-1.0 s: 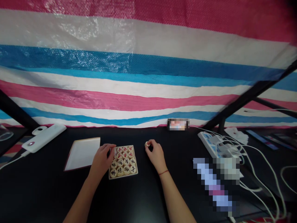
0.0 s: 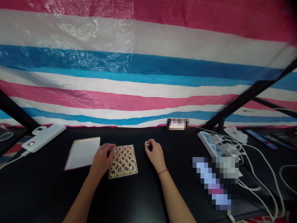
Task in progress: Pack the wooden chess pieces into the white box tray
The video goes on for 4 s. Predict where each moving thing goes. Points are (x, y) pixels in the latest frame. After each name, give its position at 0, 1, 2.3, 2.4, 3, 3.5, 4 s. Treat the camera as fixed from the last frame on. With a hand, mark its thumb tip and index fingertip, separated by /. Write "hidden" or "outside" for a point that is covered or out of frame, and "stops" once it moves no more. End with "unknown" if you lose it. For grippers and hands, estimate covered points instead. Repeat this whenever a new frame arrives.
round wooden chess piece: (147, 144) (144, 140) (144, 137) stops
right hand: (147, 146)/(147, 146) (144, 141)/(144, 140) (143, 139)/(144, 137) (143, 139)/(144, 137) (143, 139)/(144, 137) (143, 139)/(144, 137) (141, 143)/(141, 141)

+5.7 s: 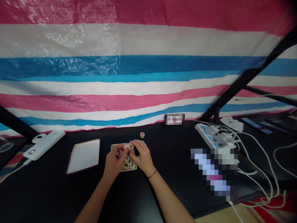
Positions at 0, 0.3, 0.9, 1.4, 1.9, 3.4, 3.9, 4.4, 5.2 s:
round wooden chess piece: (127, 147) (148, 136) (146, 136) (146, 136) hidden hidden hidden hidden hidden
round wooden chess piece: hidden (120, 144) (129, 149) (150, 135) (147, 136) stops
round wooden chess piece: hidden hidden hidden hidden hidden hidden hidden (129, 146) (150, 137)
left hand: (126, 149)/(125, 147) (118, 146)/(121, 141) (125, 153)/(128, 144) (123, 149)/(124, 143) (123, 150)/(126, 144) (119, 148)/(120, 148) (126, 147)/(124, 149) (128, 148)/(128, 147) (122, 146)/(121, 139)
right hand: (131, 150)/(128, 143) (148, 138)/(148, 135) (128, 151)/(127, 146) (149, 136)/(150, 133) (147, 138)/(147, 136) (138, 142)/(139, 135) (132, 144)/(135, 137) (128, 150)/(127, 144) (151, 139)/(152, 136)

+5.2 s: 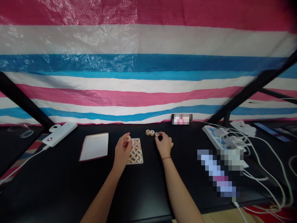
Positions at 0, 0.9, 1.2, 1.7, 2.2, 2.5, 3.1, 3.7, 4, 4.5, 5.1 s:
round wooden chess piece: (127, 139) (129, 140) (135, 142) (162, 132) (157, 132) stops
round wooden chess piece: hidden hidden hidden hidden hidden hidden hidden (139, 139) (155, 132) (160, 133) (161, 133)
round wooden chess piece: hidden hidden hidden hidden hidden hidden hidden hidden (132, 136) (130, 137) (149, 135)
left hand: (130, 140)/(129, 134) (132, 142)/(130, 133) (134, 146)/(136, 138) (135, 145)/(137, 137) (134, 144)/(138, 140) (133, 144)/(136, 141) (136, 140)/(134, 143) (138, 140)/(138, 136) (133, 137)/(131, 134) (133, 138)/(131, 133) (137, 145)/(138, 136)
right hand: (157, 136)/(158, 134) (157, 136)/(157, 133) (140, 143)/(139, 139) (161, 133)/(162, 131) (157, 135)/(157, 133) (157, 135)/(158, 132) (141, 139)/(139, 141) (138, 143)/(138, 137) (154, 135)/(155, 130) (161, 134)/(161, 134) (150, 136)/(149, 133)

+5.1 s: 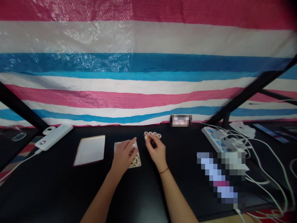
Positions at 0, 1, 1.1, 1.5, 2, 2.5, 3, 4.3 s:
round wooden chess piece: (147, 138) (158, 135) stops
round wooden chess piece: hidden hidden hidden hidden hidden hidden (119, 150) (147, 140)
left hand: (134, 148)/(136, 139) (125, 147)/(128, 145) (125, 147)/(128, 144) (114, 147)/(118, 146) (115, 149)/(118, 150) (118, 152)/(120, 153) (118, 150)/(119, 148) (116, 148)/(117, 148)
right hand: (148, 139)/(147, 136) (158, 137)/(159, 135) (159, 136)/(160, 133) (136, 145)/(134, 143) (135, 145)/(132, 147) (135, 145)/(132, 147) (136, 145)/(133, 147) (147, 143)/(148, 141)

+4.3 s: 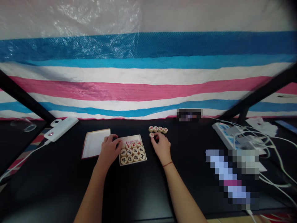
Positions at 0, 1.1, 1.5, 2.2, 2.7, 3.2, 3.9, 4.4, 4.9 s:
round wooden chess piece: hidden hidden (124, 140) (156, 131) (153, 132) stops
left hand: (121, 142)/(122, 142) (121, 145)/(124, 146) (125, 141)/(127, 137) (132, 145)/(136, 142) (128, 143)/(132, 141) (128, 143)/(133, 142) (127, 142)/(129, 139) (129, 144)/(128, 145) (135, 144)/(134, 141)
right hand: (152, 137)/(153, 136) (150, 137)/(149, 135) (146, 139)/(143, 137) (155, 133)/(156, 130) (152, 134)/(153, 131) (151, 135)/(153, 134) (146, 136)/(145, 134) (140, 139)/(137, 140) (135, 147)/(133, 140)

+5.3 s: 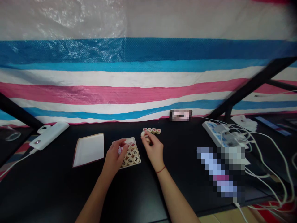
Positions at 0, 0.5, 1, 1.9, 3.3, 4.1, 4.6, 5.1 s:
round wooden chess piece: (143, 134) (152, 137) (152, 136) (151, 135) stops
round wooden chess piece: hidden hidden hidden hidden (127, 147) (129, 145) (155, 138) (153, 138)
round wooden chess piece: hidden hidden hidden hidden hidden hidden (125, 146) (132, 148)
left hand: (126, 146)/(126, 140) (123, 144)/(123, 139) (121, 143)/(122, 139) (121, 144)/(123, 142) (128, 147)/(127, 147) (129, 147)/(129, 140) (127, 147)/(128, 140) (130, 150)/(134, 143)
right hand: (145, 137)/(144, 132) (152, 137)/(153, 135) (151, 138)/(151, 134) (152, 138)/(152, 137) (133, 143)/(132, 144) (131, 148)/(128, 143) (156, 140)/(156, 138) (130, 151)/(130, 146)

